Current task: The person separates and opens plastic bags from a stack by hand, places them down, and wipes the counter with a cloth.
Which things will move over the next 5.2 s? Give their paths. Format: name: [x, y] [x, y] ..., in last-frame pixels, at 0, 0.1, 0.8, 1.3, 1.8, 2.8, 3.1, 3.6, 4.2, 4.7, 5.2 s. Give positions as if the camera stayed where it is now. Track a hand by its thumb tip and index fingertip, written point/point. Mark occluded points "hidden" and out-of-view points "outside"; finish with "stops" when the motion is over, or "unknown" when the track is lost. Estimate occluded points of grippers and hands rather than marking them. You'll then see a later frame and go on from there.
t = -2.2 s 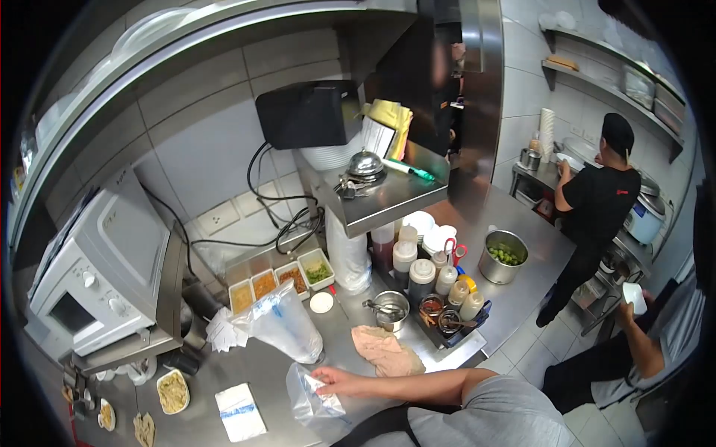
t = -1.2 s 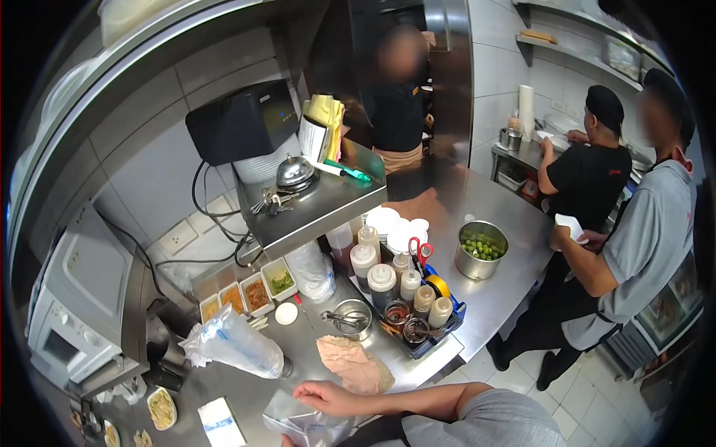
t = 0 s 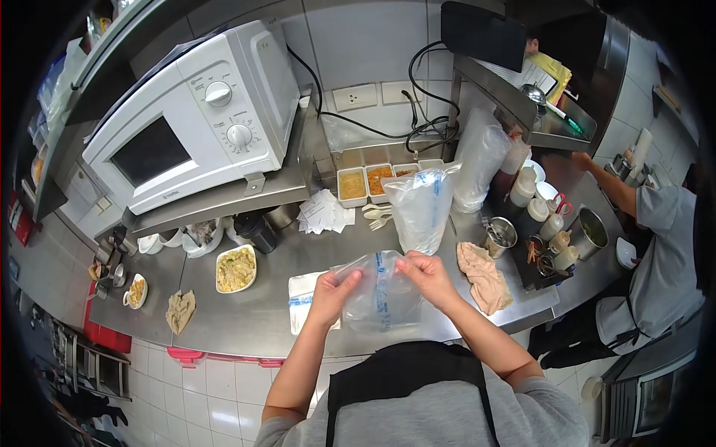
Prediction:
clear plastic bag with blue print: [380, 293] [377, 293] [439, 282] [450, 275] [448, 248] [425, 209] [425, 209] [425, 209] [425, 209] [425, 209] hidden
clear plastic bag with blue print: hidden hidden [364, 280] [364, 280] [364, 280] [345, 290] [377, 298] [400, 298] [436, 270] [443, 272] [470, 232]
left hand: [360, 274]/[364, 268] [351, 271]/[358, 269] [392, 249]/[390, 222] [426, 249]/[422, 267] [396, 203]/[401, 210] [342, 262]/[319, 256] [385, 292]/[367, 272] [398, 301]/[383, 280] [400, 265]/[395, 267] [404, 267]/[417, 259] [407, 215]/[413, 218]
right hand: [400, 265]/[396, 271] [401, 262]/[396, 270] [439, 243]/[429, 248] [449, 230]/[450, 249] [462, 194]/[457, 201] [450, 261]/[450, 265] [420, 275]/[419, 273] [394, 281]/[397, 276] [433, 254]/[435, 253] [435, 249]/[440, 261] [467, 201]/[464, 213]

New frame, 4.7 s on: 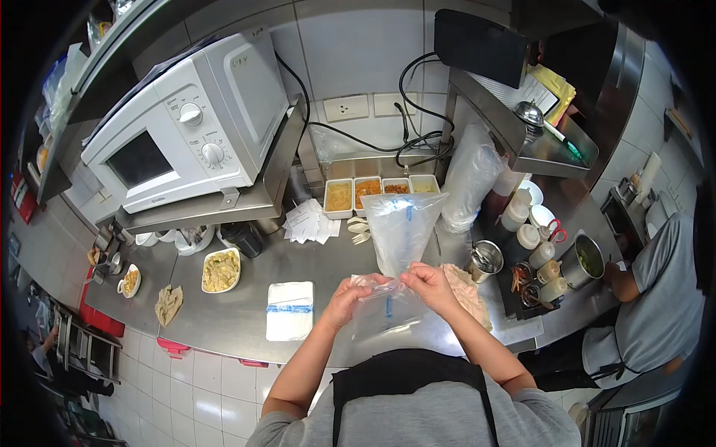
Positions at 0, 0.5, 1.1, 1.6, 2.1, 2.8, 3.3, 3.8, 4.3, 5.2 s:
clear plastic bag with blue print: [387, 310] [406, 279] [403, 236] [403, 230] stops
clear plastic bag with blue print: hidden hidden hidden hidden hidden [335, 305] [389, 306] [489, 300] [478, 337] [445, 323]
peach wiping cloth: [465, 295] [465, 295] [465, 295] [461, 300] [459, 311] [465, 313] stops
left hand: [368, 291]/[383, 283] [372, 241]/[378, 244] [379, 261]/[380, 262] [415, 310]/[415, 299] [337, 295]/[330, 291] [309, 318]/[311, 310] [352, 303]/[350, 293] [319, 266]/[297, 249] [392, 288]/[390, 286] [380, 281]/[387, 296]
right hand: [403, 275]/[408, 287] [438, 230]/[435, 242] [417, 245]/[416, 246] [447, 290]/[450, 288] [446, 301]/[451, 301] [371, 287]/[355, 281] [391, 288]/[389, 263] [464, 279]/[461, 245] [426, 303]/[422, 270] [432, 283]/[426, 291]

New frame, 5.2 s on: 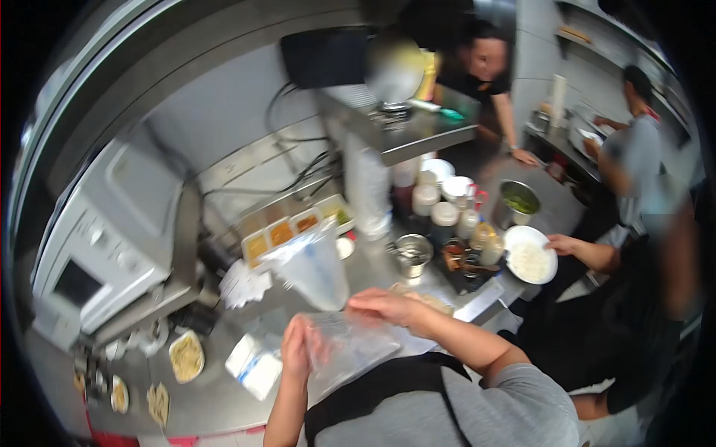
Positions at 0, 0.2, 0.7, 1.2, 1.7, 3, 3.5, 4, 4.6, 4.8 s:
clear plastic bag with blue print: [347, 349] [321, 329] [315, 276] [311, 274] [311, 274] hidden hidden hidden hidden hidden
clear plastic bag with blue print: hidden hidden [271, 340] [278, 348] [274, 350] [326, 273] [319, 261] stops
clear plastic bag with blue print: hidden hidden hidden hidden hidden hidden hidden hidden [254, 332] [287, 329]
peach wiping cloth: [425, 302] [425, 302] [425, 302] [407, 311] [387, 320] [387, 320] [377, 323] [383, 328] [307, 371] [307, 371]
left hand: [302, 322]/[316, 331] [286, 296]/[291, 299] [308, 294]/[314, 296] [245, 329]/[234, 326] [261, 347]/[255, 333] [311, 293]/[318, 296] [335, 317]/[330, 316] [348, 335]/[346, 333] [248, 341]/[247, 344] [289, 365]/[278, 362]
right hand: [351, 304]/[351, 313] [343, 271]/[344, 271] [337, 269]/[338, 264] [379, 303]/[379, 298] [291, 345]/[275, 307] [342, 268]/[343, 265] [359, 295]/[356, 287] [391, 318]/[390, 315] [313, 347]/[308, 353] [293, 323]/[286, 325]

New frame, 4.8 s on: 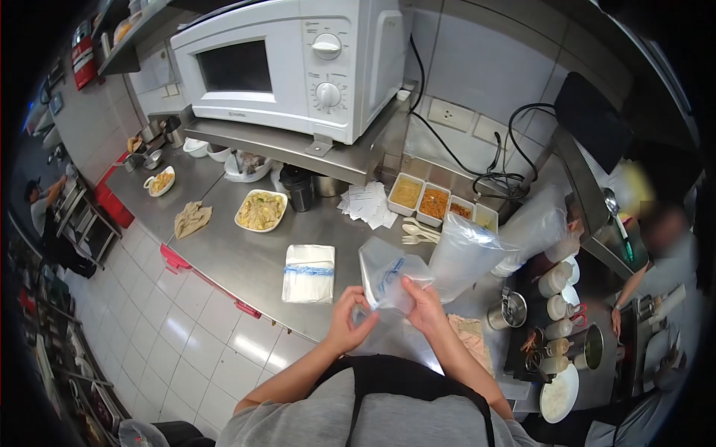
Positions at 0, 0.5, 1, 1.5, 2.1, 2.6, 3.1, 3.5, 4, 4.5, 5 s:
clear plastic bag with blue print: [392, 277] [403, 294] [454, 306] [438, 313] [454, 333] [461, 274] [466, 259] stops
clear plastic bag with blue print: hidden hidden [349, 278] [372, 284] [372, 284] [372, 284] [372, 284] [356, 282] [451, 311] [462, 331] [478, 328]
peach wiping cloth: [470, 342] [470, 342] [470, 342] [470, 342] [470, 342] [470, 342] [470, 342] [479, 343] [525, 347] stops
left hand: [373, 308]/[365, 297] [366, 271]/[370, 273] [339, 241]/[325, 228] [420, 275]/[428, 274] [437, 314]/[438, 325] [442, 224]/[446, 234] [421, 279]/[421, 279] [345, 250]/[334, 246] [402, 294]/[392, 290] [416, 298]/[402, 304] [437, 301]/[433, 313]
right hand: [410, 281]/[397, 275] [421, 288]/[412, 286] [460, 304]/[441, 296] [455, 310]/[445, 287] [465, 288]/[455, 305] [498, 245]/[494, 245] [457, 280]/[462, 275] [460, 325]/[464, 323] [424, 307]/[429, 292] [439, 303]/[439, 305] [479, 291]/[467, 304]

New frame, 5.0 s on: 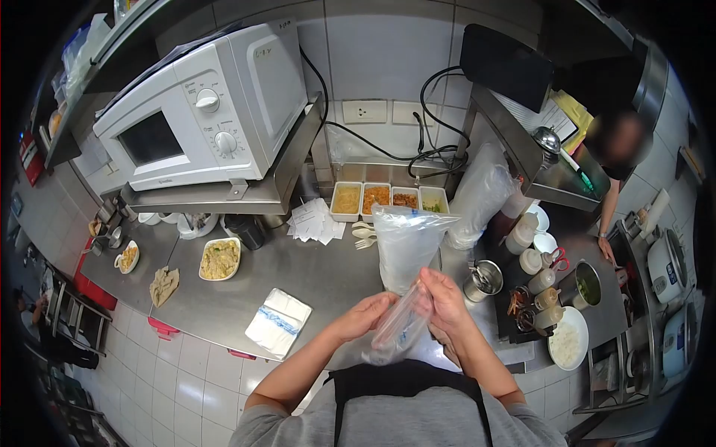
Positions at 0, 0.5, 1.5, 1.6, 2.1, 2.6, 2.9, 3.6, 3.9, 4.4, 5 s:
clear plastic bag with blue print: [399, 324] [419, 269] [409, 237] stops
clear plastic bag with blue print: hidden hidden hidden hidden hidden hidden [291, 285] [336, 315] [357, 297] [369, 314] [400, 334]
peach wiping cloth: [450, 346] [450, 346] [450, 346] [450, 346] [432, 341] [444, 328] [462, 328] stops
flat stack of plastic bags with blue stripe: [279, 322] [279, 322] [279, 322] [279, 322] [279, 322] [271, 322] [273, 292] stops
left hand: [387, 299]/[388, 311] [380, 220]/[383, 227] [417, 265]/[390, 233] [410, 287]/[387, 258] [418, 332]/[423, 321] [285, 314]/[277, 308] [324, 301]/[319, 298] [326, 301]/[330, 298] [311, 282]/[305, 284] [341, 260]/[360, 251] [375, 293]/[392, 307]
right hand: [425, 277]/[418, 294] [431, 223]/[433, 220] [437, 245]/[421, 240] [422, 266]/[412, 265] [432, 332]/[434, 314] [440, 314]/[440, 305] [370, 311]/[361, 318] [368, 297]/[359, 289] [394, 288]/[384, 274] [406, 299]/[394, 276] [412, 275]/[405, 289]

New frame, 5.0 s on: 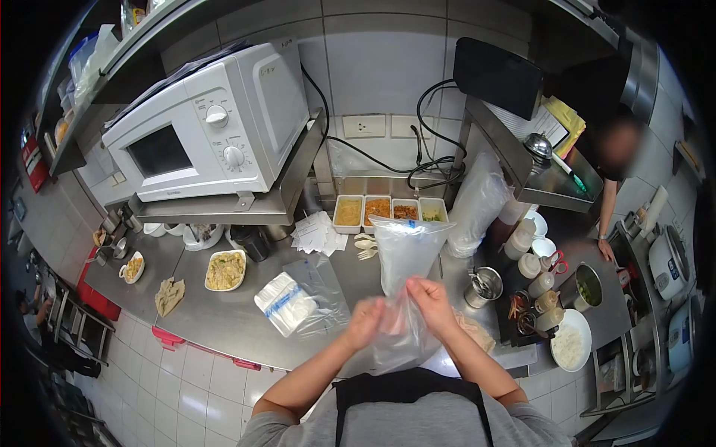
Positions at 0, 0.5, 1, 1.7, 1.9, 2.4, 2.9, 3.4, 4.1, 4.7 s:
clear plastic bag with blue print: [401, 333] [404, 275] [405, 261] [401, 252] [401, 252] [401, 252] [401, 252] [401, 252] hidden hidden
clear plastic bag with blue print: [321, 296] [321, 296] [321, 296] [294, 283] [276, 283] [310, 326] [387, 318] [404, 317] [405, 257] [404, 246]
left hand: [377, 298]/[393, 312] [380, 214]/[382, 219] [373, 280]/[372, 282] [304, 273]/[298, 273] [310, 294]/[298, 287] [317, 296]/[322, 283] [367, 308]/[372, 308] [378, 302]/[388, 309] [377, 279]/[380, 282] [407, 278]/[379, 241]
right hand: [411, 280]/[406, 294] [440, 222]/[439, 228] [417, 271]/[419, 266] [377, 320]/[378, 308] [354, 306]/[358, 267] [359, 294]/[358, 293] [401, 281]/[398, 293] [429, 269]/[425, 281] [416, 269]/[420, 264] [438, 253]/[423, 252]

